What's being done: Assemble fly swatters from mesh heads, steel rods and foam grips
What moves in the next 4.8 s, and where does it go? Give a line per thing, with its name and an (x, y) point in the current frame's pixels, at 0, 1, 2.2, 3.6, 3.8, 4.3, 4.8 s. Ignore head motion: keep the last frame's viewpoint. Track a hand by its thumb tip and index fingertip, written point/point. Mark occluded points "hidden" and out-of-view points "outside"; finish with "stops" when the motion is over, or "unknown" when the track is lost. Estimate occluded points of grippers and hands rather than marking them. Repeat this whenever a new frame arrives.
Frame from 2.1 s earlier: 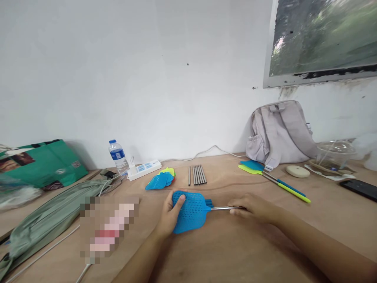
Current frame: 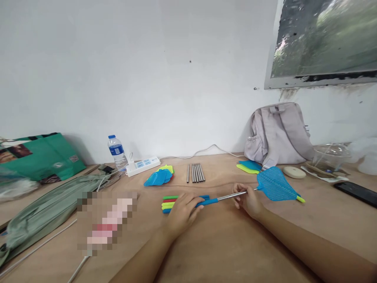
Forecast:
blue mesh swatter head: (276, 185) (265, 193) (248, 193) hidden (264, 173) (282, 165) (284, 167)
telescopic steel rod: (234, 195) (228, 206) (221, 209) (224, 199) (225, 198) stops
blue foam grip: (206, 203) (208, 213) (207, 220) (182, 231) (181, 231) (168, 227) (167, 225)
left hand: (201, 206)/(205, 202) (209, 216)/(212, 213) (215, 215)/(215, 225) (206, 210)/(200, 222) (203, 210)/(198, 223) (193, 210)/(186, 221) (190, 213)/(181, 221)
right hand: (238, 184)/(237, 195) (221, 200)/(226, 213) (218, 194)/(225, 209) unknown

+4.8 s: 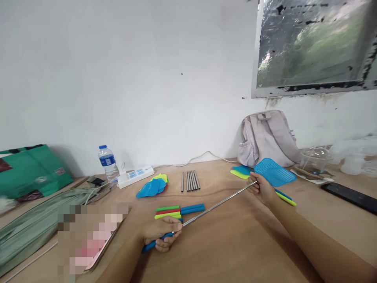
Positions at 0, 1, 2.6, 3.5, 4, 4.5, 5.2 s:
blue mesh swatter head: (274, 172) (296, 164) (328, 167) (342, 172) (345, 172) (348, 171) (346, 167)
telescopic steel rod: (219, 204) (231, 205) (240, 198) (239, 193) (234, 191) (236, 193) (240, 187)
blue foam grip: (159, 240) (174, 245) hidden hidden hidden hidden hidden
left hand: (184, 225)/(175, 235) (197, 227)/(191, 239) (181, 220)/(174, 231) (173, 209)/(172, 212) (167, 206)/(168, 207) (166, 207)/(163, 215) (167, 202)/(161, 212)
right hand: (248, 172)/(256, 182) (250, 174)/(256, 193) (281, 168)/(288, 180) (287, 171)/(299, 179) unknown

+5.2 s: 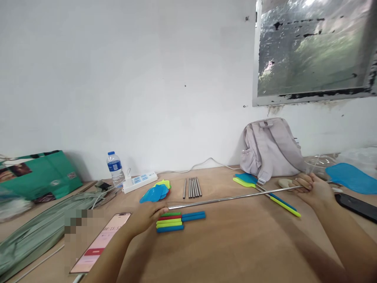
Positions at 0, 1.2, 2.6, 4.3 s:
blue mesh swatter head: (352, 178) (366, 186) (330, 183) (300, 198)
telescopic steel rod: (242, 196) (253, 200) (240, 202) (214, 210)
blue foam grip: hidden (158, 210) (155, 218) (135, 223)
left hand: (169, 208)/(164, 218) (159, 210)/(157, 215) (165, 215)/(157, 227) (137, 222)/(127, 230)
right hand: (307, 171)/(316, 184) (327, 181)/(330, 189) (304, 184)/(298, 188) (292, 191)/(292, 188)

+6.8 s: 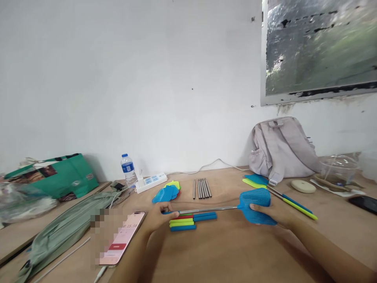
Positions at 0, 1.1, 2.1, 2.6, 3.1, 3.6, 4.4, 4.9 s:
blue mesh swatter head: hidden (237, 202) (242, 153) (243, 170) (255, 179) stops
telescopic steel rod: (209, 209) (204, 206) (236, 183) (268, 181) (273, 188) stops
blue foam grip: (169, 212) (184, 210) (233, 212) (289, 190) (285, 198) (301, 203) stops
telescopic steel rod: (209, 188) (209, 188) (209, 188) (209, 188) (209, 188) (207, 188) (214, 190) (229, 185)
left hand: (181, 213)/(171, 217) (193, 209)/(184, 216) (213, 232)/(215, 238) (181, 204)/(181, 212) (185, 208)/(186, 214) (199, 221)/(203, 216) (165, 208)/(169, 197) (160, 209)/(167, 199)

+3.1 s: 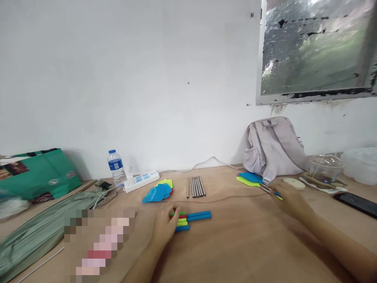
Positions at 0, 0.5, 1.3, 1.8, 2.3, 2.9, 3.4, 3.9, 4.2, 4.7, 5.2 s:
blue foam grip: (279, 196) (293, 201) stops
blue mesh swatter head: (156, 194) (156, 194) (157, 194) (160, 194) (175, 201) (183, 208) (183, 208) (182, 209) (186, 211) (190, 216) (189, 187)
telescopic steel rod: (203, 186) (202, 187) (209, 189) (224, 184) (223, 192) (220, 205) (219, 208) (219, 207) (225, 211) (224, 220) (220, 205)
left hand: (179, 208)/(180, 214) (194, 222)/(198, 216) (157, 209)/(161, 196) (151, 209)/(159, 199) (166, 197)/(165, 192) (176, 201)/(175, 193) (176, 201)/(174, 194) (174, 201)/(172, 195) (182, 206)/(176, 194) (192, 223)/(181, 201) (166, 199)/(165, 200)
right hand: (269, 196)/(266, 193) (210, 199)/(204, 196) (214, 198)/(215, 196) (225, 187)/(227, 189) unknown

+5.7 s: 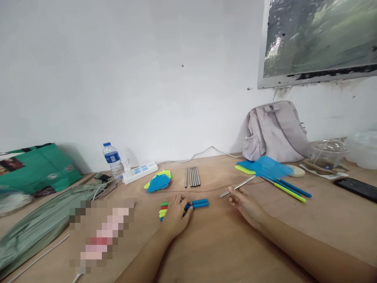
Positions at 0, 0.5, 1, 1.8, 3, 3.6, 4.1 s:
blue mesh swatter head: (273, 169) (280, 196) (280, 192) (287, 222) (249, 195) (258, 180) (265, 180)
telescopic steel rod: (237, 186) (228, 201) (229, 201) (235, 222) (223, 219) (226, 207) (225, 208)
blue foam grip: (198, 205) (198, 205) (199, 205) (203, 223) hidden hidden (184, 244)
left hand: (191, 207)/(193, 207) (191, 209)/(193, 207) (194, 207)/(196, 208) (200, 224)/(198, 227) (216, 229)/(219, 227) (212, 222)/(208, 233) (205, 224)/(205, 232)
right hand: (229, 189)/(230, 191) (227, 196)/(220, 200) (232, 192)/(226, 197) (220, 213)/(216, 231) (218, 205)/(229, 212) (232, 181)/(241, 193) (235, 183)/(243, 194)

